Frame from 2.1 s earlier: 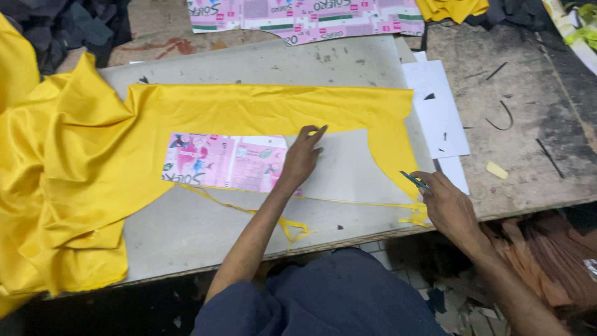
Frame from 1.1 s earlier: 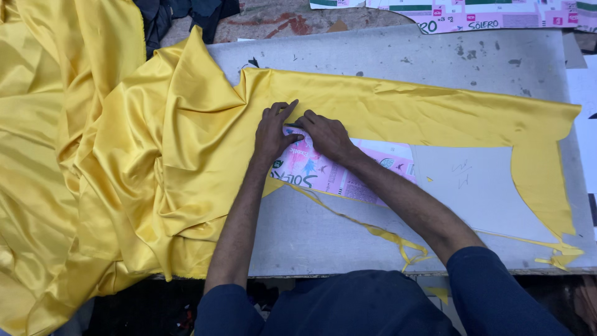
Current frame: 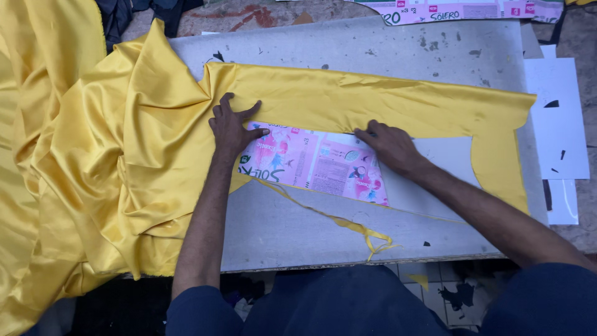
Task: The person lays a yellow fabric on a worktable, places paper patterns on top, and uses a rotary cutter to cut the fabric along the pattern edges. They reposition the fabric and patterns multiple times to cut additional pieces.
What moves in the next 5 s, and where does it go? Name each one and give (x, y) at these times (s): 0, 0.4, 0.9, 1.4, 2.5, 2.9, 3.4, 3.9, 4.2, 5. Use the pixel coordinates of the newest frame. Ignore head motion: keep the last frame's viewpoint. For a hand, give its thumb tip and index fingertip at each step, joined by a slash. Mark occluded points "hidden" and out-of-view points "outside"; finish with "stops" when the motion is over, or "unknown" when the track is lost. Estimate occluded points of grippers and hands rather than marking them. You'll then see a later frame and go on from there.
teal craft knife: (358, 133) (375, 133) (366, 134) (458, 134) (344, 235) (284, 229) (266, 139) (253, 213) (316, 199) (265, 171)
left hand: (269, 136)/(258, 105) (307, 133)/(308, 96) (367, 148)/(369, 116) (361, 148)/(365, 116) (236, 134)/(233, 133) (254, 148)/(256, 142) (262, 122)/(261, 107) (266, 123)/(262, 106) (253, 112)/(253, 98) (256, 175)/(259, 148)
right hand: (373, 144)/(357, 132) (390, 141)/(371, 131) (384, 141)/(368, 131) (479, 142)/(457, 132) (342, 246)/(350, 232) (279, 232)/(287, 216) (263, 142)/(270, 130) (250, 224)/(257, 206) (311, 218)/(315, 210) (275, 177)/(268, 170)

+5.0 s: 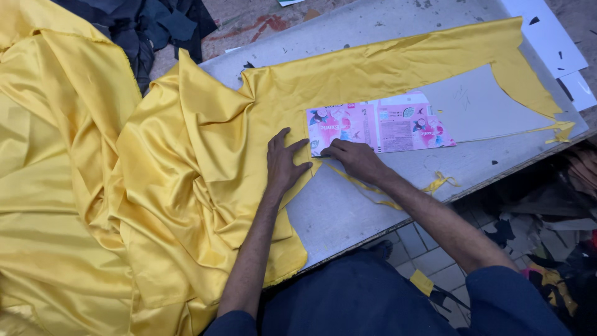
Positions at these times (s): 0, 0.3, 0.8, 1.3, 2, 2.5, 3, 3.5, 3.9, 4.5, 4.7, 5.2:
teal craft knife: (323, 156) (319, 159) (402, 191) (491, 137) (502, 116) (521, 115) outside outside outside outside outside outside
small pink printed pattern: (377, 126) (377, 126) (377, 126) (374, 127) (350, 131) (378, 122) (551, 58) outside outside outside stops
grey cardboard pattern: (476, 107) (476, 107) (476, 107) (476, 107) (466, 105) (469, 111) (548, 99) outside outside outside hidden hidden
thin yellow fabric scrap strip: (390, 203) (390, 203) (389, 203) (433, 227) (433, 227) (433, 227) hidden hidden hidden hidden hidden hidden
left hand: (311, 166)/(307, 140) (312, 167)/(309, 143) (309, 168)/(307, 144) (335, 149)/(301, 126) (307, 143)/(276, 132) (314, 128)/(305, 129) (506, 102)/(481, 98) outside (510, 113)/(503, 108) (515, 126)/(516, 122) (489, 124)/(488, 121) (485, 113)/(478, 109)
right hand: (334, 158)/(325, 154) (335, 163)/(322, 157) (415, 204)/(406, 193) (478, 142)/(491, 126) (481, 137)/(513, 99) (511, 123)/(515, 112) (566, 106)/(554, 105) outside unknown

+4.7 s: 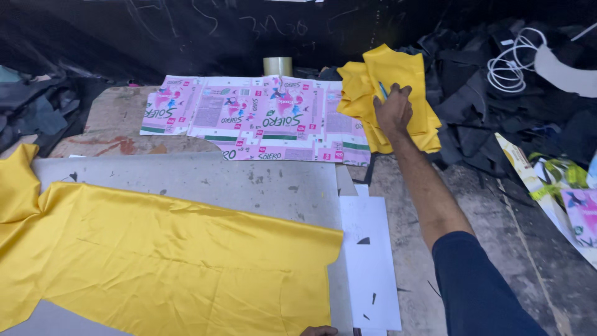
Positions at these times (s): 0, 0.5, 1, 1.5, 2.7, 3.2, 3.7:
teal craft knife: (384, 92) (448, 44) (374, 233) outside outside stops
folded yellow fabric piece: (399, 86) (409, 63) (356, 288) outside outside outside outside
left hand: (341, 325)/(345, 320) (332, 310)/(332, 301) (319, 323)/(336, 271) outside outside outside outside
right hand: (375, 98)/(392, 87) (426, 27)/(425, 30) (352, 225)/(340, 220) (239, 328)/(239, 314) outside outside outside

